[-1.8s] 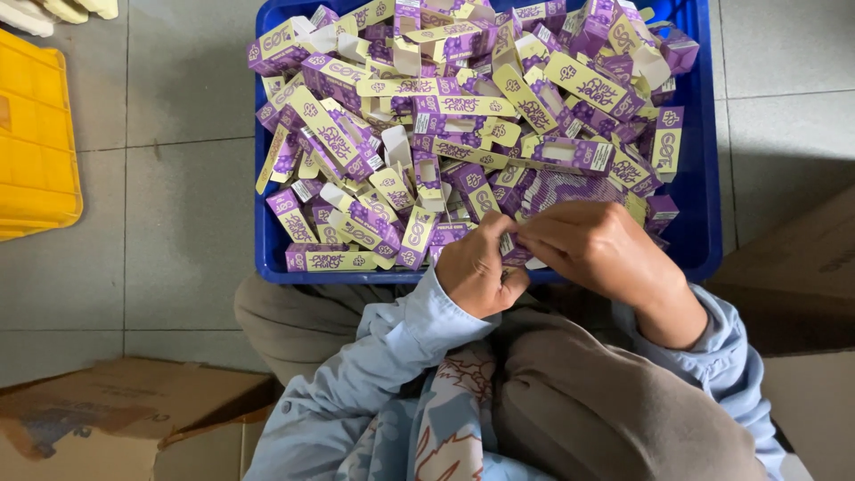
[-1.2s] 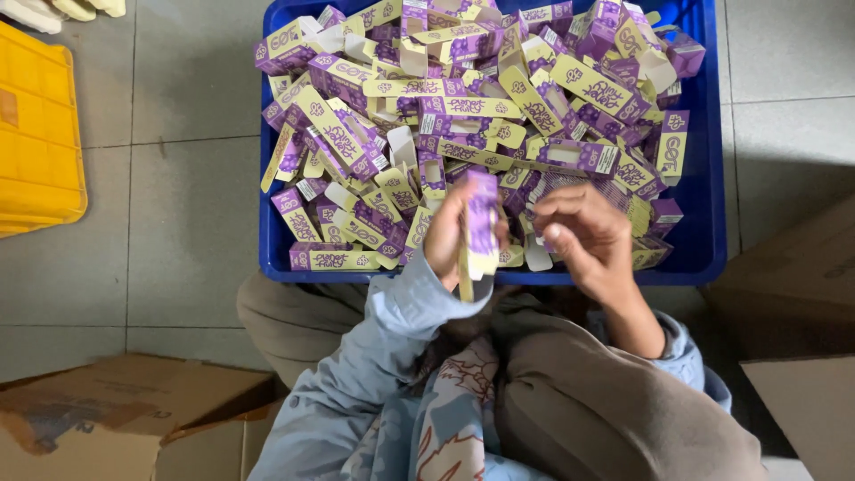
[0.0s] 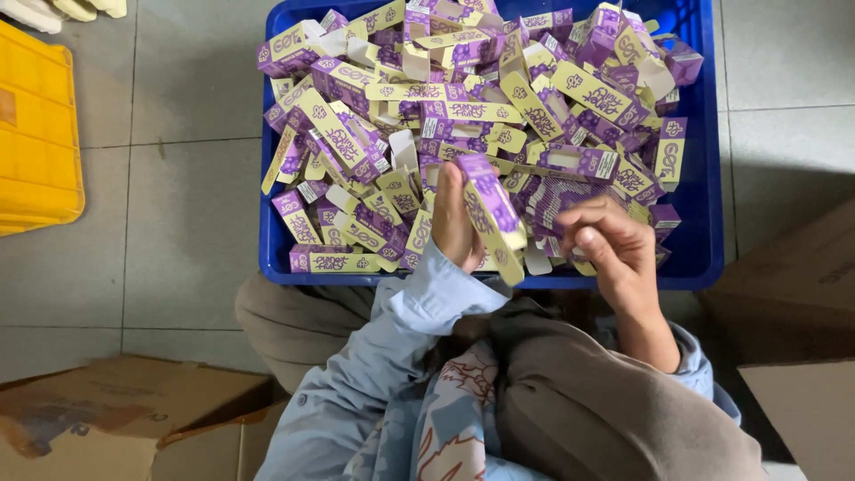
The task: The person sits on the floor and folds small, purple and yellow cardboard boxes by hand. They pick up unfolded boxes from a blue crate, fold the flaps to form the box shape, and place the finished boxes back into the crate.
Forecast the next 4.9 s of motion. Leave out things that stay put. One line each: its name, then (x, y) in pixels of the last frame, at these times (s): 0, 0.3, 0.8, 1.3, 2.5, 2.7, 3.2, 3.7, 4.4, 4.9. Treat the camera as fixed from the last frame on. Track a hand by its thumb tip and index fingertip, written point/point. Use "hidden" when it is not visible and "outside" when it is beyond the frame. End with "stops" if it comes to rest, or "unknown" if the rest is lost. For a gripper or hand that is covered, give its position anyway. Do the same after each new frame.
purple and yellow cardboard box: (490, 214) (483, 217) (533, 239) (488, 250) (577, 240) (565, 231) (552, 216) (544, 208) (433, 119) (365, 64)
purple and yellow cardboard box: (570, 160) (570, 160) (570, 160) (570, 160) (570, 160) (570, 160) (570, 160) (570, 160) (570, 160) (573, 120)
left hand: (446, 166)/(477, 161) (501, 231)/(473, 209) (539, 250)/(534, 231) (549, 268)/(530, 218) (511, 252)/(508, 227) (529, 253)/(529, 214) (531, 248)/(530, 207) (537, 248)/(524, 234) (398, 118)/(376, 101) (449, 248)/(423, 218)
right hand: (579, 229)/(560, 216) (550, 250)/(538, 229) (522, 261)/(528, 214) (532, 254)/(515, 220) (558, 263)/(567, 301) (582, 241)/(535, 267) (575, 211)/(553, 254) (568, 211)/(587, 265) (566, 287)/(519, 228) (581, 137)/(613, 86)

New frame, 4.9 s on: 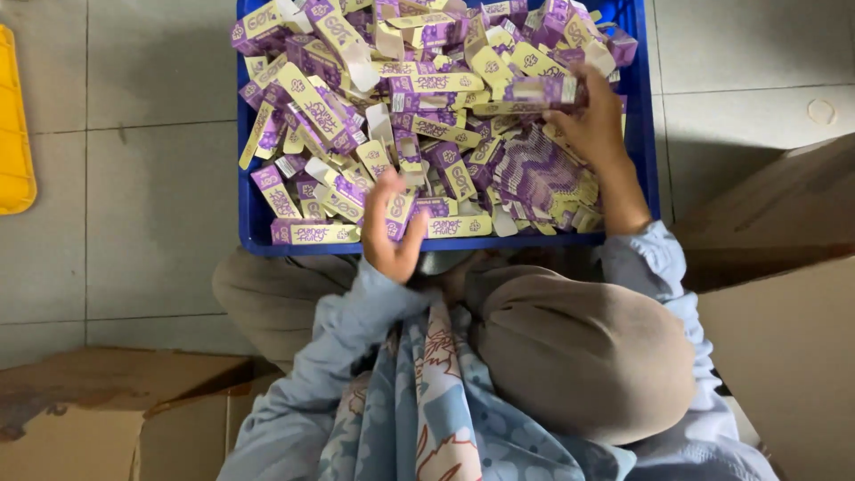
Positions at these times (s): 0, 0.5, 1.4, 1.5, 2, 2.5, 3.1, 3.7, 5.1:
purple and yellow cardboard box: hidden (553, 163) (536, 159) (510, 155) (446, 137) (446, 146) (421, 146) (458, 184) (462, 174)
purple and yellow cardboard box: (534, 92) (531, 113) stops
left hand: (425, 208)/(400, 177) (407, 272)/(399, 262) (392, 239)/(386, 228) (420, 212)/(415, 200) (470, 171)/(437, 111) (456, 162)/(454, 156) (451, 158)/(442, 158) (479, 216)/(481, 200) (481, 193)/(446, 134)
right hand: (539, 114)/(566, 66) (554, 180)/(560, 166) (524, 207)/(546, 147) (493, 206)/(513, 138) (445, 194)/(456, 127) (435, 188)/(454, 179) (463, 170)/(469, 137) (482, 177)/(450, 161) (468, 189)/(490, 129)

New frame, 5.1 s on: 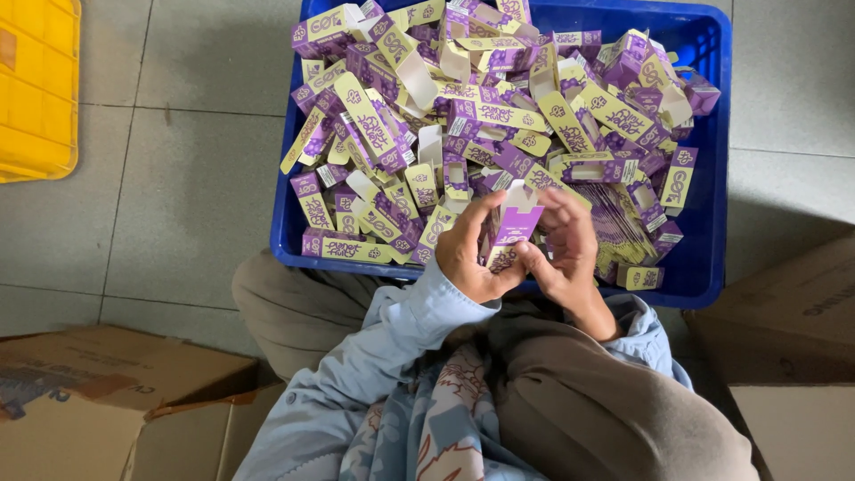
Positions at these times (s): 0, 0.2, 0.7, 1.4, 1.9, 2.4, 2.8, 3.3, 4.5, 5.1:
purple and yellow cardboard box: (513, 230) (508, 231) (517, 241) (510, 244) (516, 245) (510, 245) (507, 249) (503, 253) (495, 213) (497, 218)
left hand: (530, 252)/(503, 188) (520, 252)/(493, 199) (526, 258)/(515, 220) (526, 260)/(510, 217) (524, 262)/(507, 227) (500, 274)/(500, 225) (495, 277)/(500, 222) (500, 278)/(504, 222) (462, 179)/(490, 186) (470, 184)/(498, 194)
right hand: (517, 244)/(550, 186) (508, 249)/(524, 213) (509, 264)/(524, 234) (512, 267)/(525, 235) (505, 268)/(540, 216) (524, 237)/(521, 221) (518, 232)/(508, 225) (519, 236)/(517, 243) (519, 244)/(527, 229) (490, 241)/(506, 244)

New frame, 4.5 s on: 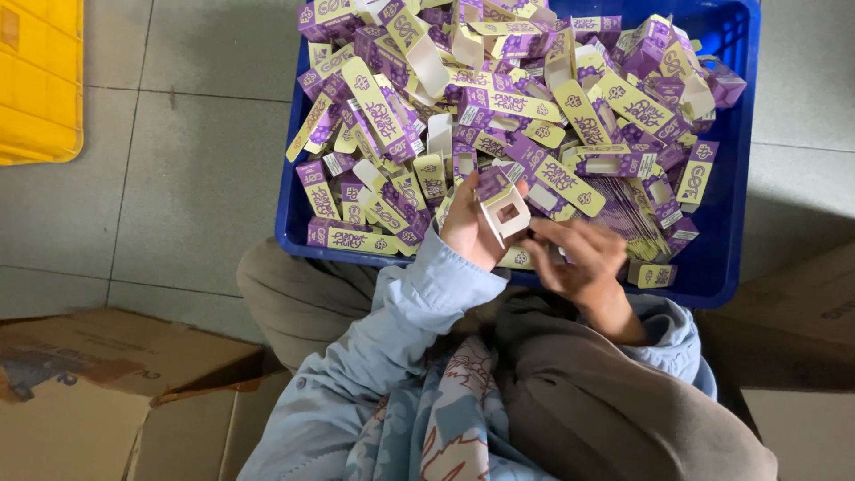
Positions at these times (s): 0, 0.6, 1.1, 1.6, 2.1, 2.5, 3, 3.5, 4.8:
purple and yellow cardboard box: (502, 207) (505, 212) (499, 214) (534, 193) (609, 98) stops
purple and yellow cardboard box: (550, 178) (550, 178) (550, 178) (550, 178) (550, 178) (557, 161) (529, 218) (517, 209) (509, 203)
left hand: (470, 172)/(499, 180) (478, 177)/(506, 188) (472, 175)/(496, 190) (463, 188)/(500, 199) (496, 221)/(511, 224) (494, 223)/(495, 208) (534, 256)/(530, 185) (523, 211)/(514, 226) (507, 218)/(493, 178)
right hand: (527, 240)/(536, 225) (497, 237)/(514, 239) (506, 220)/(510, 242) (532, 217)/(539, 237) (600, 168)/(599, 141) (525, 200)/(561, 151) (517, 257)/(526, 202) (510, 223)/(526, 246) (517, 233)/(527, 171)

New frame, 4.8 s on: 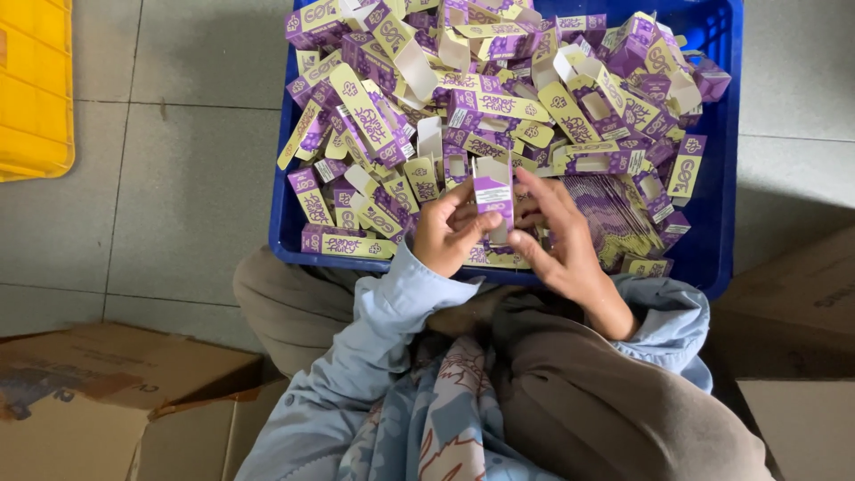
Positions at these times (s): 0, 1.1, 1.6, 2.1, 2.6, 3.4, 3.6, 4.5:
purple and yellow cardboard box: (493, 200) (512, 224) (511, 234) (516, 245) (517, 248) (513, 253) (511, 248) (512, 259)
left hand: (499, 217)/(484, 177) (534, 232)/(507, 183) (528, 235)/(511, 196) (535, 253)/(505, 215) (535, 261)/(520, 228) (534, 271)/(527, 254) (530, 263)/(513, 249) (506, 273)/(528, 273)
right hand: (508, 231)/(517, 169) (528, 223)/(549, 177) (520, 238)/(560, 190) (524, 254)/(543, 237) (535, 257)/(554, 240) (533, 268)/(535, 262) (527, 254)/(528, 244) (520, 273)/(523, 250)

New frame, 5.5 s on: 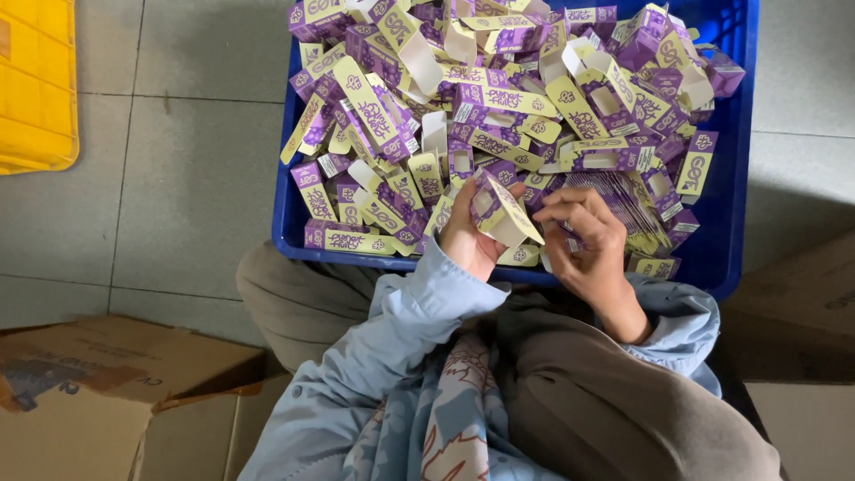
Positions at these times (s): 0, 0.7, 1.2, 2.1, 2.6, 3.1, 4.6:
purple and yellow cardboard box: (501, 214) (499, 207) (508, 195) (531, 223) (539, 229) (518, 224) (407, 204)
left hand: (470, 176)/(499, 181) (472, 176)/(495, 187) (498, 188)/(462, 172) (531, 253)/(536, 247) (534, 253)/(546, 246) (527, 234)/(527, 232) (364, 221)/(305, 187)
right hand: (554, 220)/(535, 215) (523, 234)/(519, 221) (521, 249)/(518, 206) (562, 224)/(531, 253) (574, 224)/(543, 257) (578, 223)/(557, 273) (673, 227)/(662, 219)

